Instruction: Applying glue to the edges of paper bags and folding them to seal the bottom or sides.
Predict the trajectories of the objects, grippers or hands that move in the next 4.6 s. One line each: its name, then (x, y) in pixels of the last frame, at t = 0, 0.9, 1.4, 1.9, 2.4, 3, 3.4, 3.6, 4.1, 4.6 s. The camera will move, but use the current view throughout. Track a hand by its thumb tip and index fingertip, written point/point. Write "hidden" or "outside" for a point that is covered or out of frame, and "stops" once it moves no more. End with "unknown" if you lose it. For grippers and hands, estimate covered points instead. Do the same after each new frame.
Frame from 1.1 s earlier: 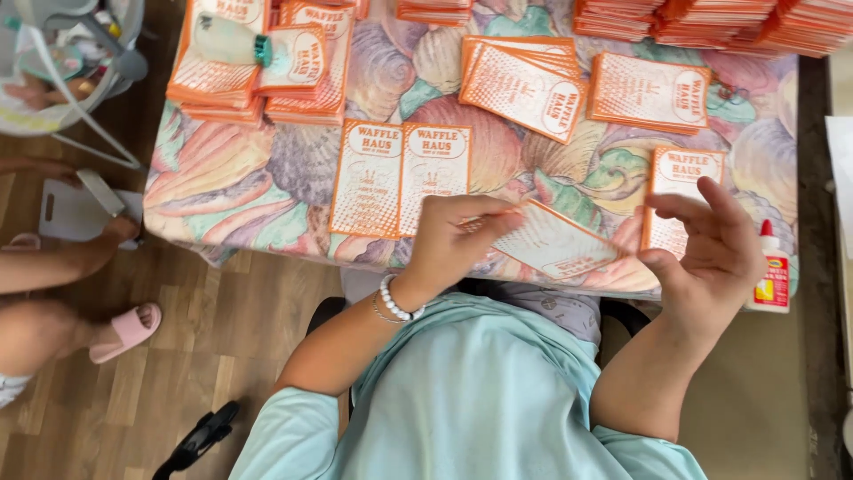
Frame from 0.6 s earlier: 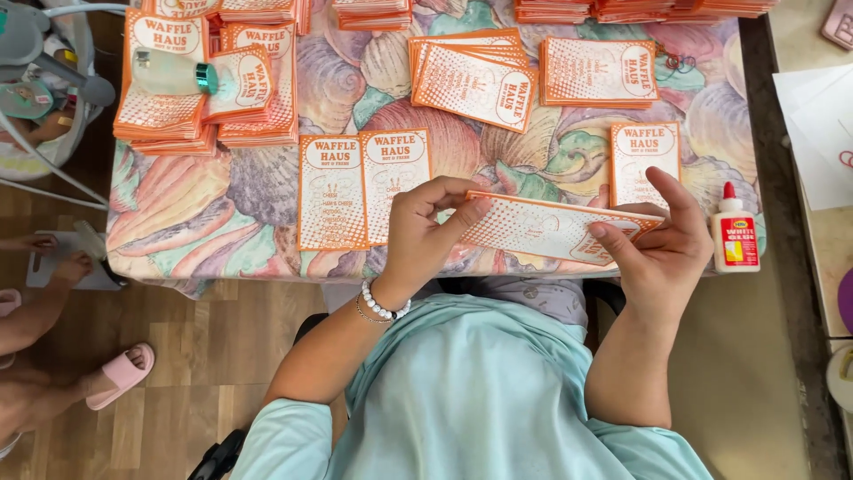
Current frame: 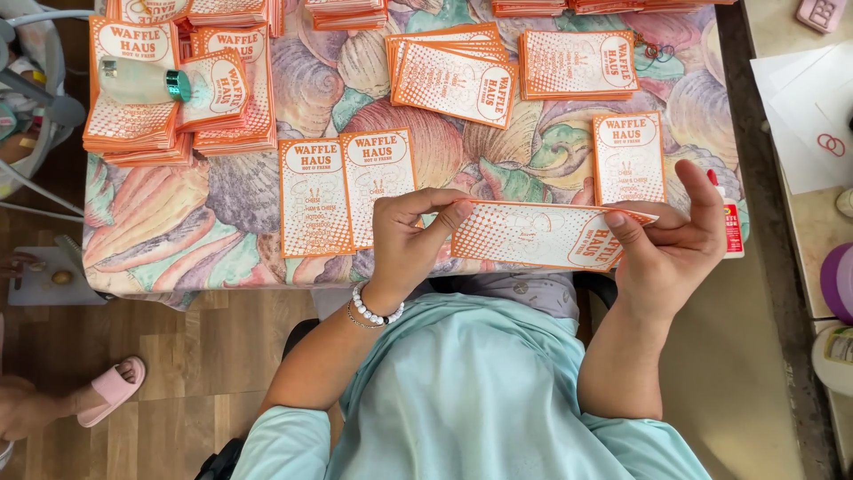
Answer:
orange and white Waffle Haus paper bag: (544, 235) (541, 225) (490, 184) (540, 182) (555, 201) (544, 177) (536, 191) (522, 188) (519, 211) (538, 202)
left hand: (468, 203)/(469, 201) (465, 195)/(458, 194) (429, 168)/(425, 168) (483, 154)/(475, 152) (506, 173)/(501, 168) (491, 167)/(489, 166) (498, 176)/(495, 167) (501, 186)/(497, 175) (499, 205)/(491, 142) (489, 180)/(491, 177)
right hand: (611, 212)/(688, 170) (632, 202)/(698, 166) (657, 197)/(640, 205) (683, 203)/(686, 171) (709, 222)/(657, 253) (681, 211)/(662, 230) (531, 199)/(550, 183) (506, 180)/(508, 174) (526, 176)/(519, 188) (588, 192)/(588, 195)

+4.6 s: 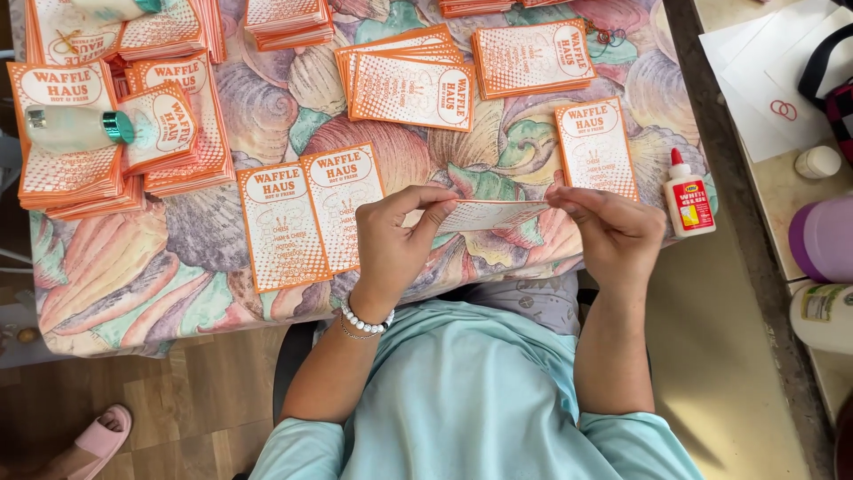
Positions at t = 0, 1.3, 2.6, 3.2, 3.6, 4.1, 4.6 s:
orange and white Waffle Haus paper bag: (507, 213) (484, 217) (473, 205) (478, 203) (478, 203) (481, 207) (468, 218)
left hand: (455, 197)/(456, 195) (401, 180)/(397, 187) (374, 176)/(373, 182) (387, 179)/(388, 182) (372, 171)/(372, 177) (426, 185)/(426, 185) (428, 191)/(433, 186)
right hand: (555, 198)/(556, 200) (547, 184)/(599, 149) (557, 176)/(565, 175) (569, 170)/(574, 176) (566, 167)/(570, 173) (559, 175)/(565, 170) (466, 182)/(479, 187)

